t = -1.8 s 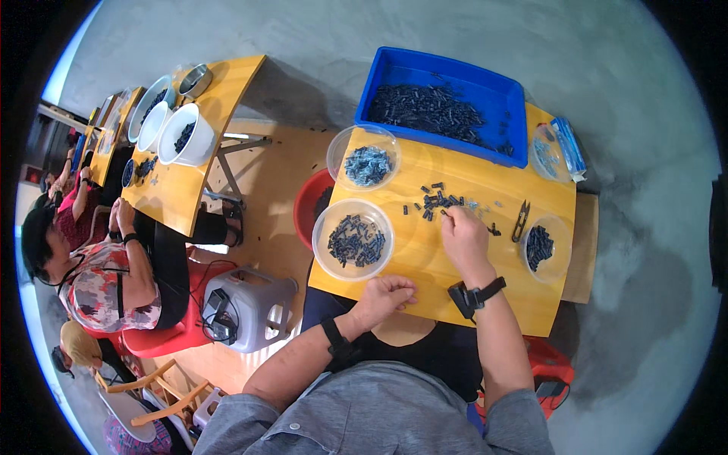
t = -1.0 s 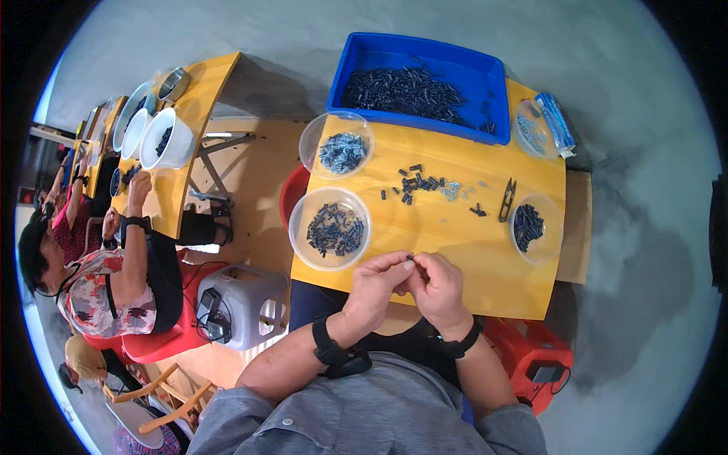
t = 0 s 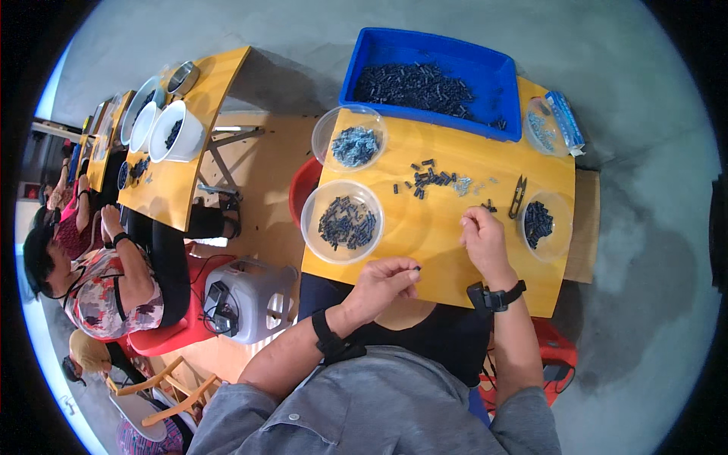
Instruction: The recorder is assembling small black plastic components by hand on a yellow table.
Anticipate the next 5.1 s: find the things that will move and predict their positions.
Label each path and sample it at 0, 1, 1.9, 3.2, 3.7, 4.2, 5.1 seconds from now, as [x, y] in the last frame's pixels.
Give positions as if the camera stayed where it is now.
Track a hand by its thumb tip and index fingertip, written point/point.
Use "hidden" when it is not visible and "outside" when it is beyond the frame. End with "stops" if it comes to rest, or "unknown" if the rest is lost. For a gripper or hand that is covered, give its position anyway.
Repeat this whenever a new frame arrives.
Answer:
small black plastic housing: [417, 268] [423, 275] [428, 266] [435, 261] [436, 264] [428, 268] [418, 274]
tiny light blue insert: hidden [427, 274] [432, 268] [439, 263] [439, 265] hidden hidden
left hand: [415, 273]/[419, 271] [421, 281]/[425, 278] [427, 270]/[431, 269] [434, 267]/[438, 267] [435, 269]/[439, 270] [429, 276]/[435, 278] [417, 278]/[418, 278]
right hand: [464, 220]/[465, 219] [436, 274]/[433, 274] [441, 271]/[438, 264] [445, 265]/[445, 259] [447, 267]/[446, 263] [437, 279]/[436, 274] [435, 217]/[436, 213]

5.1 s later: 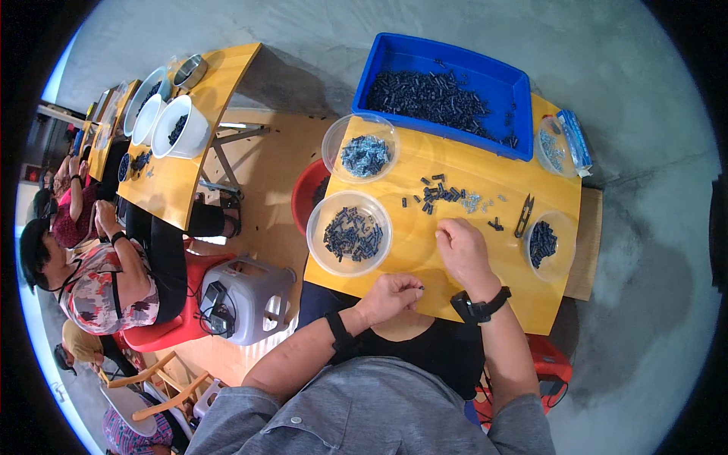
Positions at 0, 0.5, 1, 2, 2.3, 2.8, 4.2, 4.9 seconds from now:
small black plastic housing: [421, 288] [421, 286] [423, 283] [431, 287] [431, 285] [435, 294] [445, 298] hidden
small black plastic cap: hidden [415, 197] [441, 237] [437, 285] [436, 283] [438, 296] [448, 295] hidden
left hand: [420, 292]/[421, 292] [420, 290]/[423, 289] [420, 289]/[424, 287] [428, 293]/[435, 292] [430, 291]/[436, 289] [427, 297]/[433, 299] [438, 305]/[445, 300] [438, 309]/[450, 304]
right hand: [442, 233]/[443, 229] [419, 202]/[424, 203] [447, 237]/[444, 235] [444, 288]/[441, 284] [444, 284]/[441, 280] [446, 289]/[441, 286] [466, 279]/[439, 312] [443, 285]/[437, 327]

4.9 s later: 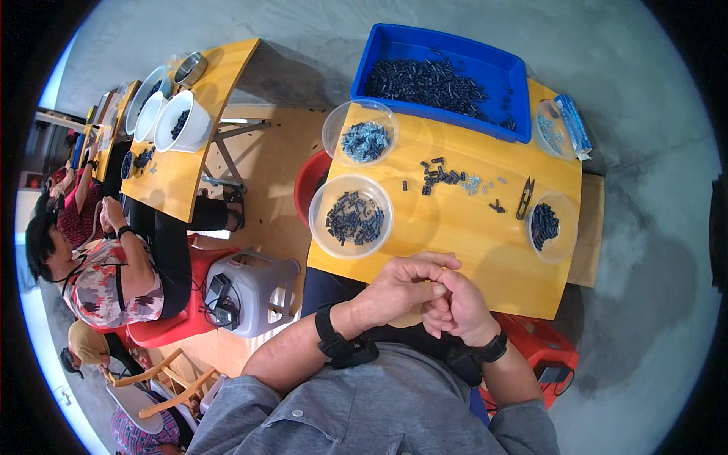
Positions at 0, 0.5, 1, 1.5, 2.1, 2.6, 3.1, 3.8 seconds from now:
small black plastic housing: hidden hidden hidden hidden [430, 194] [438, 202] [440, 204] [442, 248]
left hand: [441, 289]/[453, 284] [442, 288]/[454, 280] [424, 275]/[425, 265] [419, 271]/[422, 265] [417, 269]/[422, 267] [416, 267]/[421, 267] [417, 267]/[422, 267] [434, 259]/[436, 243]
right hand: [445, 264]/[440, 307] [443, 271]/[426, 286] [539, 221]/[545, 226] [435, 202]/[437, 186] [434, 197]/[432, 185] [440, 207]/[441, 196] [444, 207]/[441, 206] [450, 250]/[448, 246]

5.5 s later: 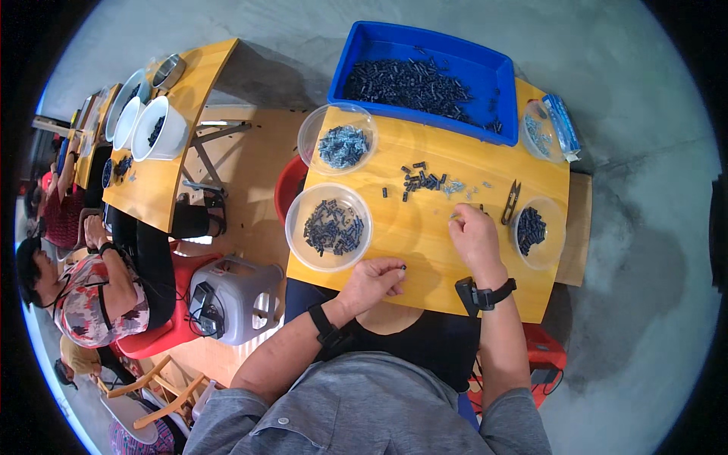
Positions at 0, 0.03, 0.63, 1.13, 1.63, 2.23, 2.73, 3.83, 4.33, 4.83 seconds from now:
small black plastic housing: [404, 267] [404, 267] [401, 266] [403, 266] [402, 267] [403, 266] [420, 278] [415, 302] [414, 287] [419, 288]
tiny light blue insert: hidden hidden hidden hidden hidden hidden [455, 253] hidden [417, 291] [424, 289]
left hand: [401, 272]/[405, 269] [401, 273]/[405, 269] [399, 271]/[402, 270] [399, 270]/[402, 269] [399, 272]/[402, 269] [400, 272]/[403, 270] [414, 284]/[423, 280] [412, 309]/[417, 307] [413, 293]/[418, 293] [417, 293]/[424, 295]
right hand: [455, 222]/[457, 211] [455, 222]/[457, 212] [456, 218]/[458, 218] [466, 228]/[466, 226] [468, 218]/[470, 219] [470, 220]/[469, 223] [463, 255]/[460, 258] [428, 309]/[425, 307] [425, 293]/[424, 291] [431, 292]/[430, 291]

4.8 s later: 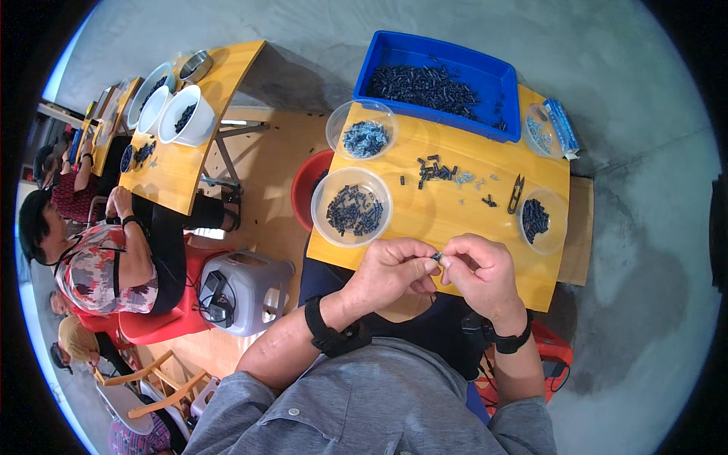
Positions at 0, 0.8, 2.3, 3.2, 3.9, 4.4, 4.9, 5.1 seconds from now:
small black plastic housing: [436, 257] [433, 256] [413, 263] stops
small black plastic cap: hidden hidden hidden [423, 173] [422, 174] [417, 168] [446, 195] [451, 212]
left hand: [434, 261]/[440, 264] [431, 261]/[437, 261] [410, 268]/[412, 267] stops
right hand: [447, 260]/[446, 259] [445, 257]/[445, 254] [439, 188]/[436, 173] [424, 178]/[431, 179] [421, 178]/[426, 173] [422, 172]/[426, 173] [446, 197]/[441, 195] [452, 214]/[446, 210]

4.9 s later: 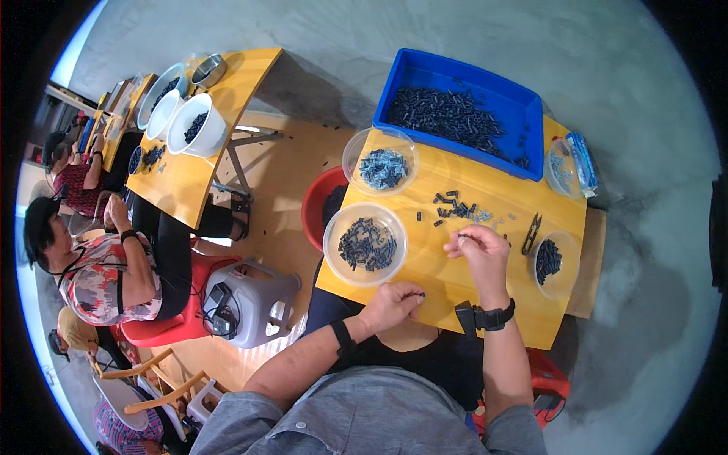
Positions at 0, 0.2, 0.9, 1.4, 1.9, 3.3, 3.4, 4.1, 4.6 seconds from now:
small black plastic housing: [422, 295] [423, 294] [432, 308] [443, 324] [444, 320] hidden hidden hidden [453, 291]
small black plastic cap: [463, 235] [466, 253] [468, 289] [462, 318] [449, 322] hidden hidden hidden [455, 289]
left hand: [421, 299]/[423, 296] [421, 300]/[423, 296] [429, 312]/[435, 307] [438, 329]/[445, 325] [438, 327]/[445, 325] [441, 311]/[447, 312] [441, 311]/[447, 311] [448, 297]/[454, 299] [451, 296]/[456, 299]
right hand: [463, 237]/[458, 234] [467, 255]/[461, 250] [471, 295]/[468, 289] [471, 321]/[468, 314] [457, 323]/[455, 317] [452, 306]/[451, 305] [452, 306]/[451, 305] [456, 293]/[452, 294] [466, 284]/[457, 285]

